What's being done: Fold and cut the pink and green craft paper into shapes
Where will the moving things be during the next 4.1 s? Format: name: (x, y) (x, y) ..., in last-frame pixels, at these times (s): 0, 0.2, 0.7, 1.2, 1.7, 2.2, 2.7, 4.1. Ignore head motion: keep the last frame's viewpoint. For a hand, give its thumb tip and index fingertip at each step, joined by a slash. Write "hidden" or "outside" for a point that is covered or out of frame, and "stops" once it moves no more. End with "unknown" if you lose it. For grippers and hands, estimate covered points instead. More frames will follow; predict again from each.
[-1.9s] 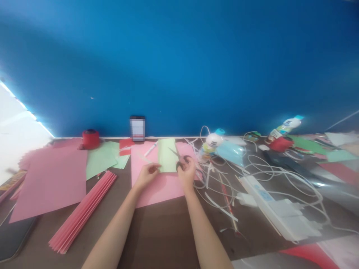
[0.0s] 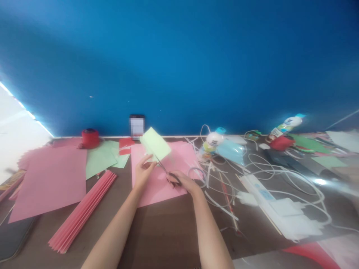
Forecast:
light green paper rectangle: (155, 144) (156, 144) (148, 150) (152, 151) (153, 151) (150, 148) (153, 147) (149, 160)
black-handled scissors: (168, 173) (168, 173) (167, 173) (168, 173) (167, 173) (168, 174) (186, 170) (188, 171)
left hand: (156, 162)/(152, 155) (156, 162)/(154, 155) (156, 162)/(155, 158) (158, 163)/(156, 157) (158, 163)/(156, 157) (155, 161)/(152, 155) (152, 161)/(151, 154) (149, 177)/(151, 167)
right hand: (166, 174)/(171, 184) (166, 172)/(168, 182) (163, 176)/(166, 181) (164, 174)/(166, 182) (164, 174)/(165, 181) (164, 177)/(171, 182) (186, 171)/(187, 172) (161, 162)/(160, 167)

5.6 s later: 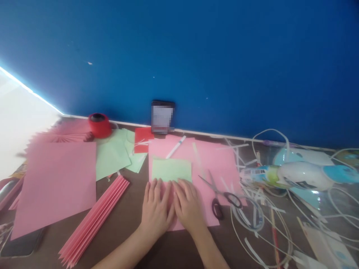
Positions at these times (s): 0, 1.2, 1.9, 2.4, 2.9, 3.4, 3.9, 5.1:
light green paper rectangle: (172, 170) (171, 170) (171, 170) (171, 170) (170, 170) (188, 168) (177, 171) (178, 171)
left hand: (172, 202)/(171, 182) (172, 200)/(168, 182) (172, 201)/(168, 183) (173, 201)/(170, 183) (171, 200)/(169, 182) (170, 200)/(166, 182) (172, 201)/(170, 182) (164, 194)/(158, 176)
right hand: (177, 194)/(172, 182) (177, 193)/(174, 184) (192, 193)/(190, 186) (182, 193)/(176, 183) (181, 191)/(174, 182) (190, 190)/(189, 180) (180, 196)/(178, 184) (181, 196)/(178, 185)

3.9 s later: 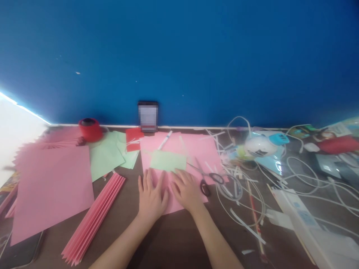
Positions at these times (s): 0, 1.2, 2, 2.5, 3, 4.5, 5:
left hand: (166, 188)/(163, 172) (159, 184)/(151, 168) (158, 184)/(151, 167) (156, 185)/(151, 168) (159, 184)/(155, 168) (162, 186)/(164, 170) (162, 185)/(156, 169)
right hand: (173, 182)/(170, 173) (174, 182)/(170, 174) (175, 181)/(172, 174) (176, 181)/(172, 174) (179, 178)/(175, 174) (183, 176)/(180, 171) (174, 179)/(170, 172)

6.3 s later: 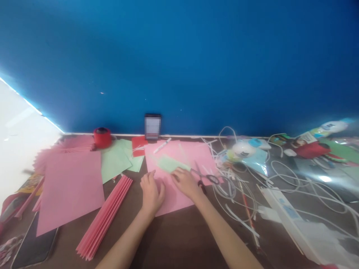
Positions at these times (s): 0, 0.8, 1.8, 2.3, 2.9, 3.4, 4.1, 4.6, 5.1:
light green paper rectangle: (173, 165) (171, 198) (172, 201) (174, 203) (174, 203) (171, 199) (162, 177) (162, 202) (162, 204)
left hand: (161, 181)/(155, 170) (161, 177)/(165, 177) (161, 177)/(162, 180) (160, 177)/(164, 178) (160, 177)/(164, 177) (163, 179)/(164, 175) (151, 170)/(150, 167) (159, 177)/(162, 176) (161, 177)/(163, 178)
right hand: (174, 174)/(171, 177) (164, 174)/(161, 173) (163, 176)/(163, 177) (163, 177)/(164, 178) (163, 177)/(164, 178) (165, 175)/(166, 175) (178, 170)/(180, 171) (164, 181)/(168, 175) (165, 177)/(165, 175)

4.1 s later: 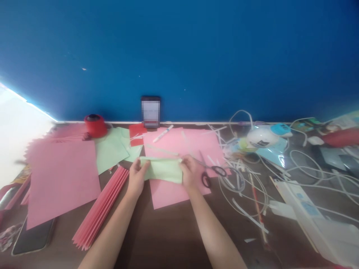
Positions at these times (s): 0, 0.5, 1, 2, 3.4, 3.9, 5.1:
light green paper rectangle: (162, 169) (160, 196) (161, 197) (160, 198) (161, 198) (160, 198) (159, 176)
left hand: (149, 162)/(148, 158) (159, 169)/(162, 168) (160, 170)/(163, 170) (160, 170)/(163, 171) (161, 170)/(164, 171) (160, 170)/(165, 171) (154, 164)/(151, 157)
right hand: (180, 162)/(182, 162) (164, 174)/(168, 167) (165, 169)/(165, 166) (164, 167)/(164, 169) (164, 167)/(164, 169) (164, 167)/(165, 170) (173, 158)/(173, 157)

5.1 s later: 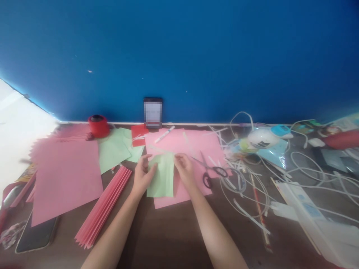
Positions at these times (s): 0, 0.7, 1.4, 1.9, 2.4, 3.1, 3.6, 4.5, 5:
light green paper rectangle: (161, 176) (160, 162) (163, 152) (165, 144) (159, 147) stops
left hand: (156, 164)/(152, 157) (147, 160)/(139, 154) (157, 165)/(147, 155) (166, 172)/(164, 159) (162, 167)/(163, 164) (162, 168)/(161, 164) (162, 167)/(162, 164) (164, 167)/(164, 169) (164, 167)/(164, 170)
right hand: (174, 158)/(175, 157) (178, 157)/(180, 156) (180, 157)/(184, 154) (175, 159)/(178, 155) (168, 165)/(168, 161) (165, 168)/(164, 164) (165, 167)/(162, 158) stops

